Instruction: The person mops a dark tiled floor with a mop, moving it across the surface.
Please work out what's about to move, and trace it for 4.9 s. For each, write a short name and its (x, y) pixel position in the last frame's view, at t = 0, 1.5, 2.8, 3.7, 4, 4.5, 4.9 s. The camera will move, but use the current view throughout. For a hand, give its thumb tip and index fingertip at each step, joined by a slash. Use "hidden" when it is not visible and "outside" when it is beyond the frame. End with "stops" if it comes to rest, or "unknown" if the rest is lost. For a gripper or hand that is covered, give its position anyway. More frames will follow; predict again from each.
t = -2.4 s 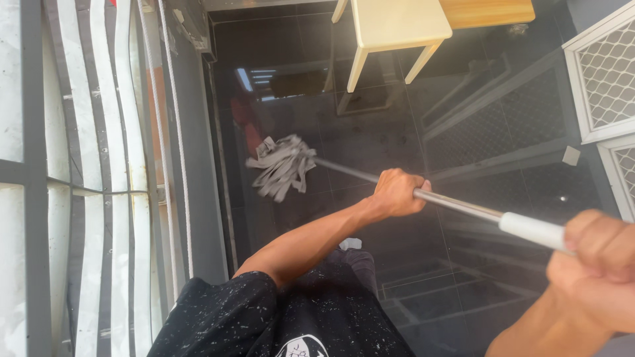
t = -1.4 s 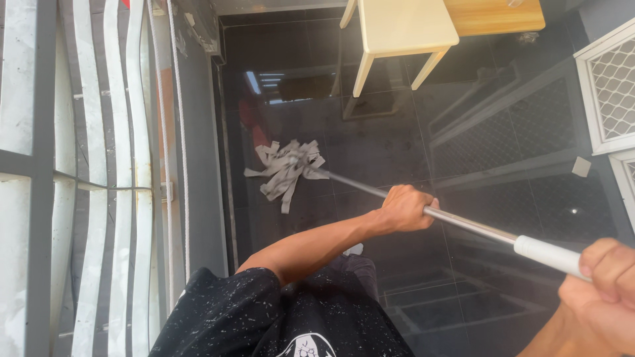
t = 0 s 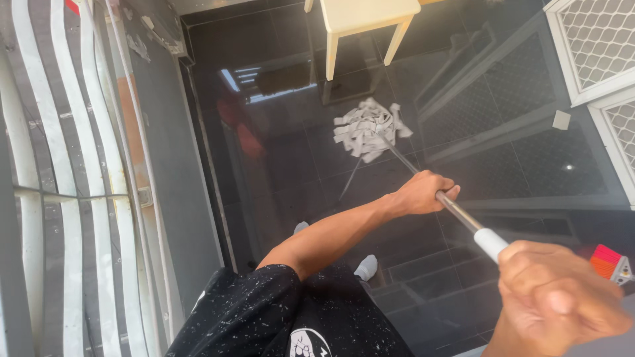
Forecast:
mop with gray cloth strips and metal handle: (412, 169) (380, 197) (403, 234) (407, 267) (402, 286) (417, 279) (404, 320)
left hand: (457, 189)/(440, 199) (428, 195)/(421, 202) (447, 212)/(439, 222) (456, 243)/(448, 251) (446, 263)/(446, 263) (462, 257)/(449, 268) (458, 289)/(447, 298)
right hand: (545, 292)/(550, 307) outside/(622, 246) outside outside outside outside outside

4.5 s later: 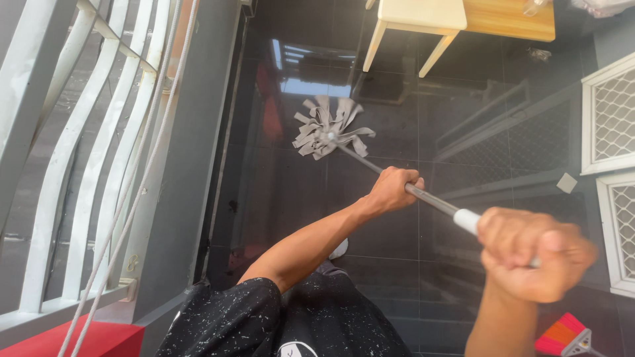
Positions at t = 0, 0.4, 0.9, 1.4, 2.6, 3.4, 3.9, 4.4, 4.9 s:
mop with gray cloth strips and metal handle: (375, 168) (352, 213) (397, 190) (403, 220) (464, 224) (447, 262) (441, 235) (410, 292) (449, 290)
left hand: (422, 181)/(408, 191) (409, 210)/(397, 220) (442, 195)/(423, 209) (459, 213)/(435, 220) (484, 200)/(490, 214) (455, 219)/(454, 220) (453, 217)/(457, 208) (435, 264)/(439, 256) (458, 247)/(457, 230)
right hand: (553, 239)/(526, 249) (630, 220)/(583, 250) (570, 284)/(559, 312) outside outside outside outside outside outside

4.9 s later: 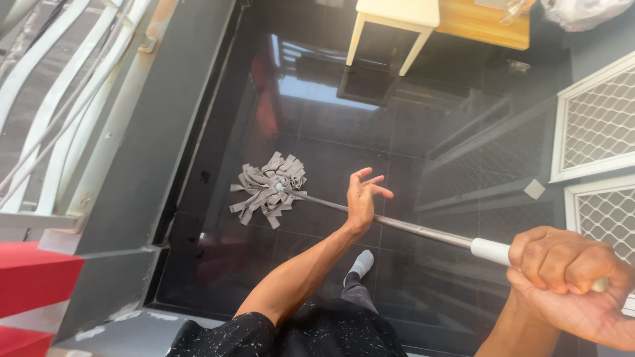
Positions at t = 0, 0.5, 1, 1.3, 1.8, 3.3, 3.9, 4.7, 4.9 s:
mop with gray cloth strips and metal handle: (341, 208) (443, 174) (425, 196) (428, 196) (420, 217) (391, 264) (405, 223) (381, 210) (381, 214)
left hand: (369, 186)/(371, 171) (464, 167)/(470, 164) (445, 185)/(443, 186) (443, 182)/(437, 192) (431, 199)/(425, 210) (405, 229)/(398, 242) (423, 197)/(412, 206) (405, 195)/(395, 211) (408, 194)/(399, 208)
right hand: (623, 314)/(577, 289) outside outside outside outside outside/(628, 266) outside/(633, 257) (570, 267)/(567, 294) (590, 235)/(587, 269)

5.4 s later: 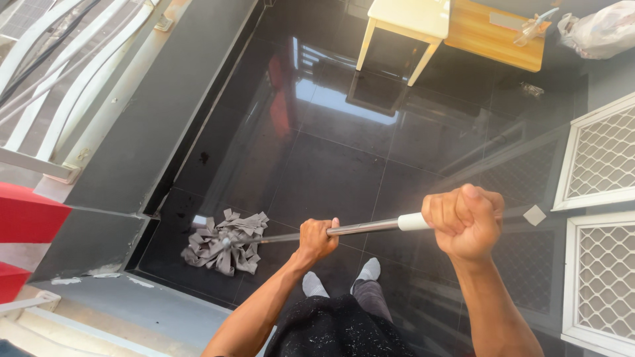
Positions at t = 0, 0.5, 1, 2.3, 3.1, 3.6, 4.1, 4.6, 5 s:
mop with gray cloth strips and metal handle: (294, 237) (310, 175) (296, 236) (285, 230) (285, 211) (262, 216) (262, 209) (254, 219) (253, 192)
left hand: (338, 219)/(331, 236) (349, 175)/(340, 191) (338, 213)/(333, 227) (321, 206)/(319, 220) (328, 196)/(322, 211) (305, 200)/(303, 214) (312, 191)/(305, 205) (301, 202)/(298, 215) (310, 172)/(301, 192)
right hand: (471, 191)/(475, 227) (425, 219)/(431, 249) (467, 158)/(469, 194) (447, 161)/(436, 198) (449, 166)/(448, 204) (421, 221)/(423, 246) (410, 155)/(419, 195) (411, 206)/(417, 233) (411, 133)/(420, 163)

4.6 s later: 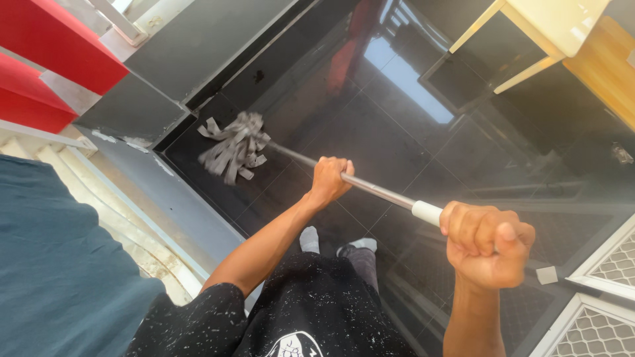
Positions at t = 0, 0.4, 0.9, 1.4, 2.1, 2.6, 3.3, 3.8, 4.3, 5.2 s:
mop with gray cloth strips and metal handle: (310, 162) (323, 135) (323, 130) (314, 107) (288, 104) (274, 126) (302, 77) (267, 147) (304, 105) (291, 136)
left hand: (351, 163)/(342, 175) (378, 139)/(359, 154) (369, 119)/(362, 138) (360, 111)/(351, 127) (333, 119)/(323, 133) (328, 133)/(318, 144) (348, 105)/(335, 119) (321, 158)/(313, 168) (353, 130)/(340, 143) (347, 155)/(335, 167)
right hand: (508, 229)/(492, 256) (563, 152)/(545, 189) (585, 43)/(557, 103) (537, 68)/(517, 118) (453, 138)/(430, 174) (481, 97)/(457, 136) (411, 127)/(400, 169) (469, 129)/(447, 166) (462, 178)/(441, 214) (524, 171)/(483, 213)

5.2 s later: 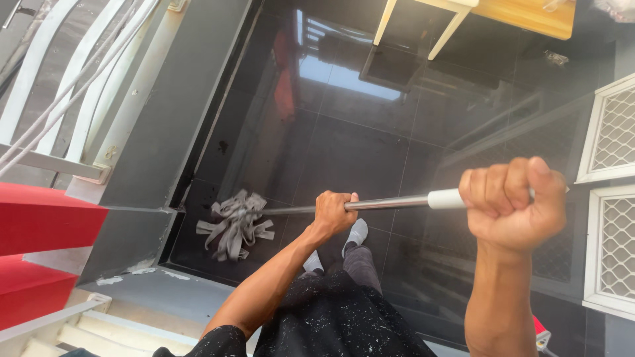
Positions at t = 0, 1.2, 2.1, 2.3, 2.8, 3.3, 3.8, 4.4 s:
mop with gray cloth strips and metal handle: (309, 209) (335, 205) (362, 253) (377, 239) (429, 236) (438, 285) (448, 260) (473, 257)
left hand: (356, 194)/(351, 209) (380, 186)/(370, 204) (392, 217)/(384, 233) (401, 210)/(392, 228) (445, 207)/(430, 223) (439, 238)/(431, 254) (453, 222)/(442, 237) (466, 221)/(456, 239)
right hand: (544, 167)/(526, 212) outside/(537, 220) (569, 199)/(544, 232) (609, 242)/(573, 270) outside outside outside outside

